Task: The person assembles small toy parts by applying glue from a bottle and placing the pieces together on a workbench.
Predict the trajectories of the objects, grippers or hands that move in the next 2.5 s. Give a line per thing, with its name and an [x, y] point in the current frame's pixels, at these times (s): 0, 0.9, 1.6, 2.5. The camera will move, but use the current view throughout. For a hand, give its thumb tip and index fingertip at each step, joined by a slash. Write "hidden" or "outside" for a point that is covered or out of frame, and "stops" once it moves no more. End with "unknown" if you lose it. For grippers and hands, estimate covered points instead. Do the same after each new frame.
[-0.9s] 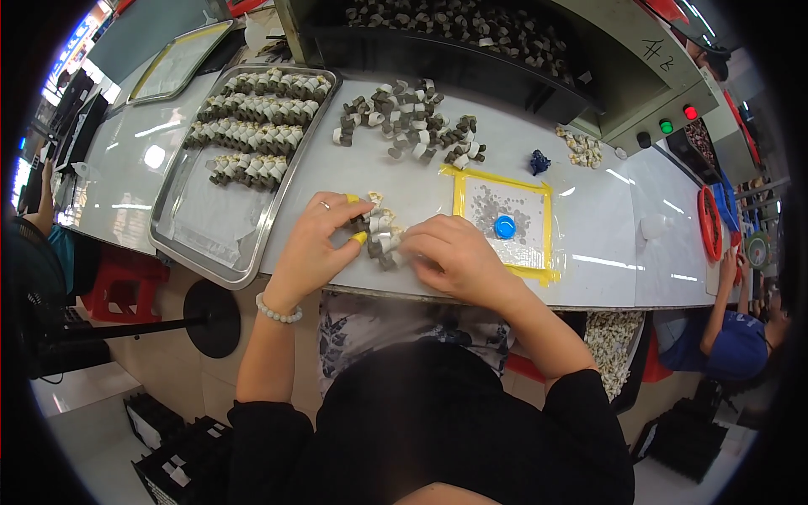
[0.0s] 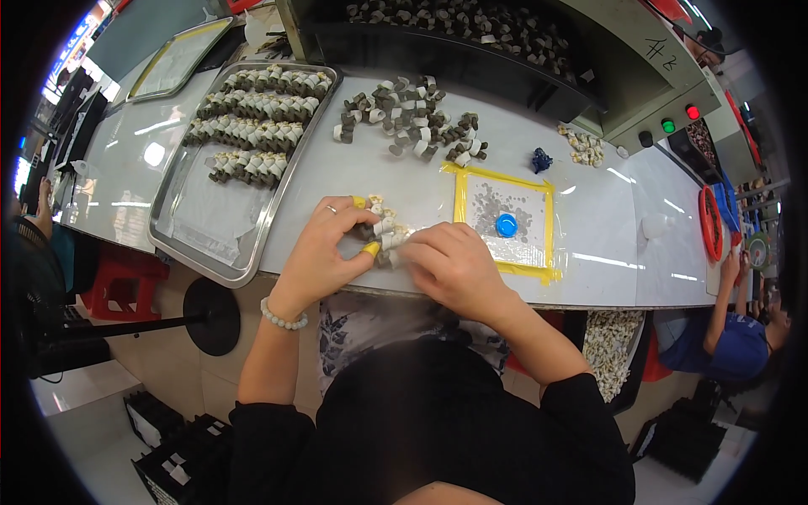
bunch of gray and white toy parts: [383, 234] [385, 234] [190, 174] [216, 157]
left hand: [367, 250]/[372, 222] [387, 265]/[380, 219] [199, 184]/[178, 171] [240, 179]/[193, 129]
right hand: [420, 268]/[407, 253] [417, 266]/[405, 247] [430, 275]/[418, 249] [434, 271]/[423, 256]

